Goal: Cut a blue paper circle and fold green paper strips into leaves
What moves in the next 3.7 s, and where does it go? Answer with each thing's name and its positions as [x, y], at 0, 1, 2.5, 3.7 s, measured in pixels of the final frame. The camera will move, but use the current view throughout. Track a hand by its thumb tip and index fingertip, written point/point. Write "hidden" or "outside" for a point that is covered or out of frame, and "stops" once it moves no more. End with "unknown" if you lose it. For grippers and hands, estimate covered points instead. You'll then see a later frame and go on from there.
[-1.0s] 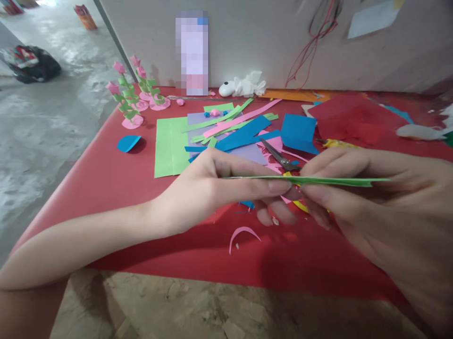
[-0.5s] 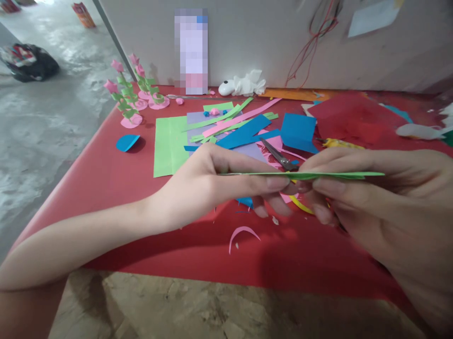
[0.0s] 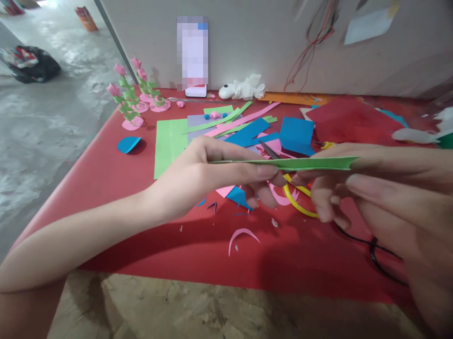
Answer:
folded green paper strip: [290, 164] [269, 188] [264, 190] [259, 193]
left hand: [272, 171]/[290, 192] [283, 189]/[284, 203] [282, 190]/[282, 203] [274, 190]/[270, 194]
right hand: [348, 190]/[324, 199] [296, 196]/[293, 212] [290, 198]/[271, 209] [282, 193]/[278, 214]

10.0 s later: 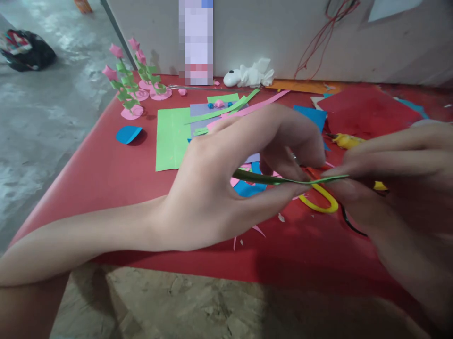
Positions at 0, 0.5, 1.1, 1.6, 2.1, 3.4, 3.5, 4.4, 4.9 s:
folded green paper strip: [292, 181] [281, 180] [314, 185] [322, 192] [316, 181] [308, 194] [306, 193] [314, 192] [305, 180]
left hand: [296, 181]/[310, 167] [293, 179]/[297, 189] [309, 189]/[308, 201] [329, 205]/[314, 212] [314, 192]/[310, 204] [306, 184]/[306, 185] [299, 183]/[302, 187] [309, 183]/[306, 198] [309, 179]/[304, 192]
right hand: [322, 178]/[307, 173] [307, 179]/[305, 186] unknown

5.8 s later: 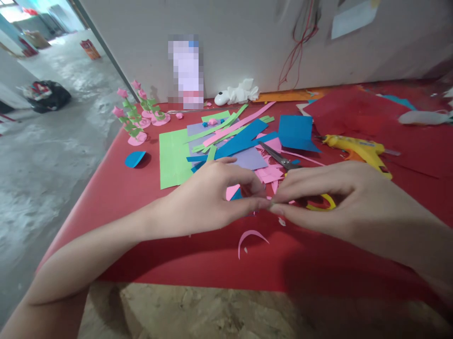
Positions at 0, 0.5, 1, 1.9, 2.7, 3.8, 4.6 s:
folded green paper strip: [271, 201] [294, 189] [297, 186] [275, 211] [279, 215] [280, 201] [272, 183]
left hand: [266, 201]/[261, 210] [261, 195]/[256, 206] [275, 197]/[276, 219] [276, 209]/[273, 233] [276, 215]/[267, 240] [273, 207]/[288, 227] [277, 187]/[281, 194]
right hand: [269, 203]/[273, 220] [285, 187]/[281, 189] [289, 188]/[288, 185] [293, 201]/[283, 213] [289, 201]/[280, 208] [367, 200]/[339, 206] [283, 186]/[280, 188]

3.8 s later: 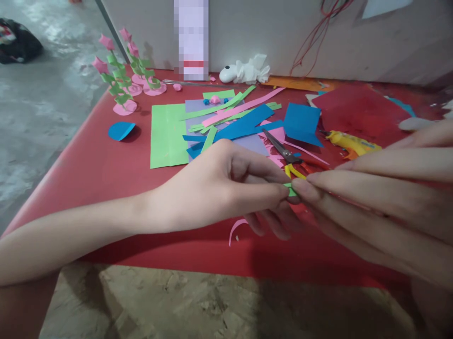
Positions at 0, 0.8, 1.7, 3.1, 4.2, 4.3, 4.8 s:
folded green paper strip: [290, 190] [287, 169] [283, 182] [289, 185] [294, 184] [297, 183] [300, 191]
left hand: [283, 196]/[304, 220] [293, 174]/[299, 182] [279, 179]/[273, 186] [305, 186]/[291, 194] [289, 163]/[292, 190] [296, 172]/[290, 192] [298, 173]/[292, 192]
right hand: [394, 196]/[357, 201] [297, 174]/[295, 176] [281, 173]/[275, 181] [285, 178]/[280, 184] [285, 169]/[284, 178] [287, 170]/[288, 181] [284, 182]/[290, 189]

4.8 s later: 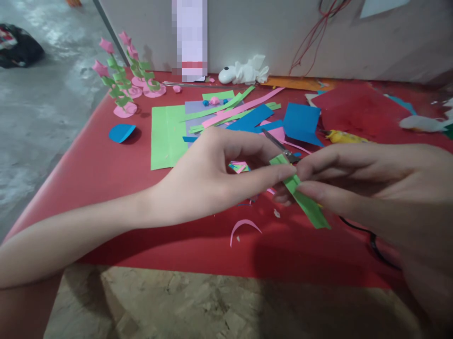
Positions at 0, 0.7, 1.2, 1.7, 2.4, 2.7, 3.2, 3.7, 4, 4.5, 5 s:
folded green paper strip: [299, 192] [297, 186] [300, 181] [293, 176] [285, 185] [285, 187] [276, 193] [286, 189] [286, 198] [286, 208] [292, 188]
left hand: [297, 174]/[291, 193] [290, 170]/[279, 191] [286, 158]/[290, 176] [291, 170]/[289, 179] [277, 184]/[285, 193] [279, 182]/[277, 195] [262, 187]/[260, 194] [287, 191]/[283, 186] [285, 197]/[278, 202] [281, 206]/[275, 218] [299, 208]/[288, 187]
right hand: [284, 183]/[290, 190] [290, 186]/[290, 189] [297, 180]/[300, 181] [297, 179]/[297, 179] [297, 183]/[294, 184] [293, 178]/[291, 187] [283, 180]/[272, 189] [283, 182]/[282, 187] [283, 192]/[281, 197] [281, 199]/[287, 206] [306, 187]/[298, 186]

